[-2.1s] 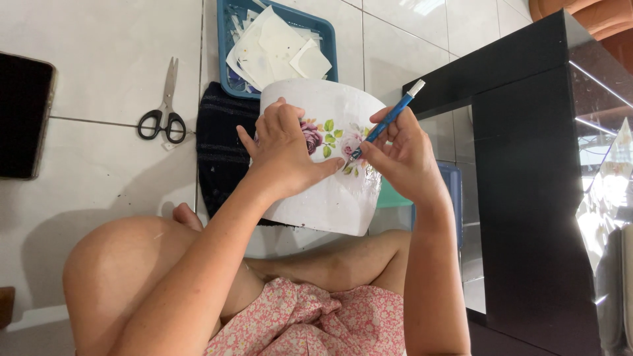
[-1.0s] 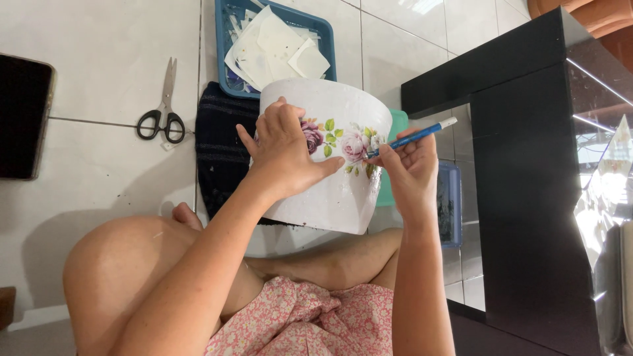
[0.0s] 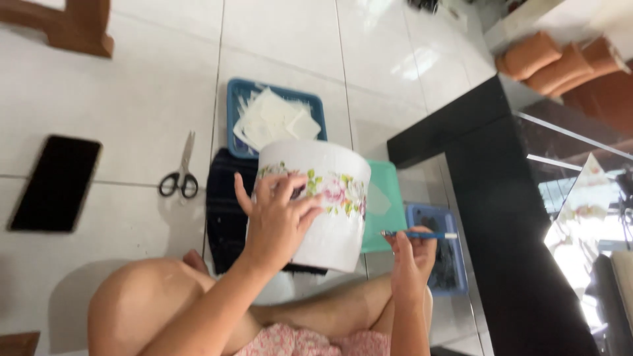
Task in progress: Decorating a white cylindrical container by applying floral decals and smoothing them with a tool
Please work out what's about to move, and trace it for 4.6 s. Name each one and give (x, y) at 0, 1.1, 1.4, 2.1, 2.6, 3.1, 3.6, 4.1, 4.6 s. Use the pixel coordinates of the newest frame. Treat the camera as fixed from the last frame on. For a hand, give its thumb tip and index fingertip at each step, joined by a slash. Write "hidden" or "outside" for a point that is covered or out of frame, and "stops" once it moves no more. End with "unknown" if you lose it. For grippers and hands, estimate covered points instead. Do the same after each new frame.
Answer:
left hand: (323, 213)/(319, 205) (324, 261)/(332, 261) (307, 152)/(304, 148) (272, 110)/(275, 103) (281, 111)/(274, 116) (289, 98)/(283, 104) (288, 113)/(279, 114) (294, 113)/(287, 115) (314, 213)/(273, 173)
right hand: (403, 233)/(410, 232) (410, 232)/(417, 232) (408, 227)/(414, 228) stops

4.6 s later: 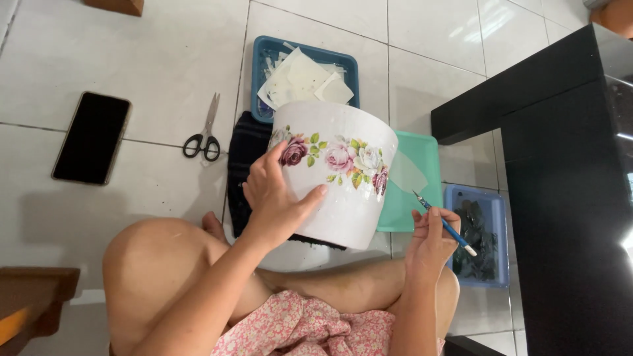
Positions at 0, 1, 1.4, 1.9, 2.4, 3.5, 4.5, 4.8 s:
blue craft knife: (442, 222) (380, 205) (376, 210) (378, 213) (389, 193) (385, 148) (390, 199) (358, 230)
right hand: (436, 210)/(438, 213) (350, 188)/(357, 192) (349, 191)/(355, 195) (352, 194)/(357, 197) (360, 186)/(373, 184) (360, 166)/(380, 139) (364, 187)/(379, 193) (344, 206)/(357, 225)

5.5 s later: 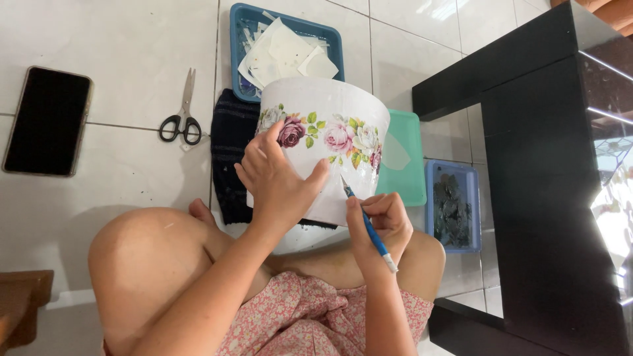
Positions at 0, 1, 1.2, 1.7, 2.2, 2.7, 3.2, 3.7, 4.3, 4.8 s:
blue craft knife: (368, 223) (426, 231) (428, 230) (420, 215) (426, 219) (427, 221) (429, 220) (426, 210) stops
left hand: (327, 164)/(281, 122) (321, 158)/(302, 166) (321, 165)/(314, 163) (341, 222)/(335, 187) (332, 237)/(346, 227) (317, 215)/(314, 219) (353, 80)/(352, 66) (314, 6)/(318, 10) outside/(320, 1) outside
right hand: (353, 200)/(367, 218) (419, 205)/(419, 224) (422, 206)/(421, 222) (418, 196)/(417, 210) (425, 200)/(424, 215) (426, 202)/(424, 218) (429, 200)/(425, 215) (426, 192)/(423, 205) stops

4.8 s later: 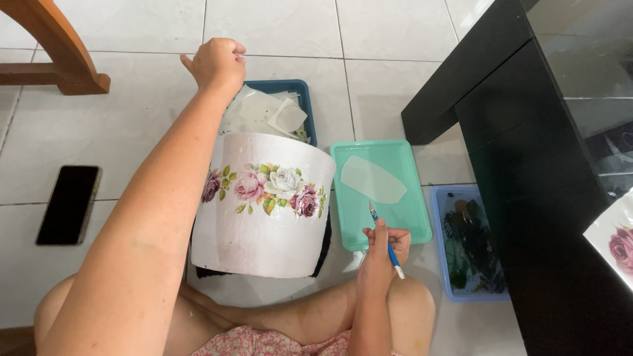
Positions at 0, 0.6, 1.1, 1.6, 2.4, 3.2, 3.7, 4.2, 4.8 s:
blue craft knife: (387, 243) (386, 244) (388, 242) (381, 243) (296, 218) (305, 214) (308, 214) (304, 211) (303, 190)
left hand: (231, 62)/(244, 57) (223, 60)/(236, 52) (227, 54)/(236, 47) (225, 237)/(230, 214) (236, 252)/(228, 223) stops
right hand: (384, 222)/(382, 238) (383, 221)/(381, 239) (386, 221)/(385, 237) (370, 221)/(376, 219) (270, 214)/(280, 215) (281, 211)/(288, 210) (283, 209)/(290, 209) (277, 209)/(286, 208) (279, 200)/(291, 191)

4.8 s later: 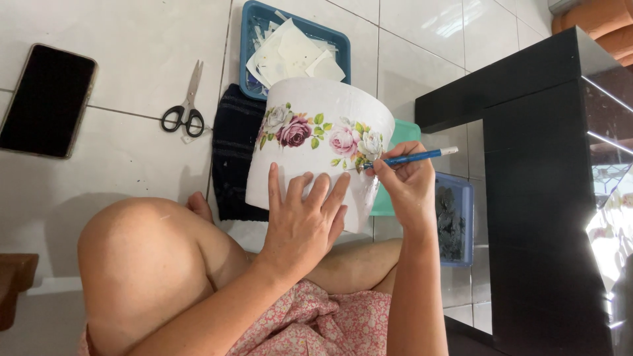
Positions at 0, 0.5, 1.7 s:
blue craft knife: (408, 158) (397, 126) (363, 99)
right hand: (376, 162)/(390, 156) (372, 148)/(386, 123) (355, 136)/(354, 104)

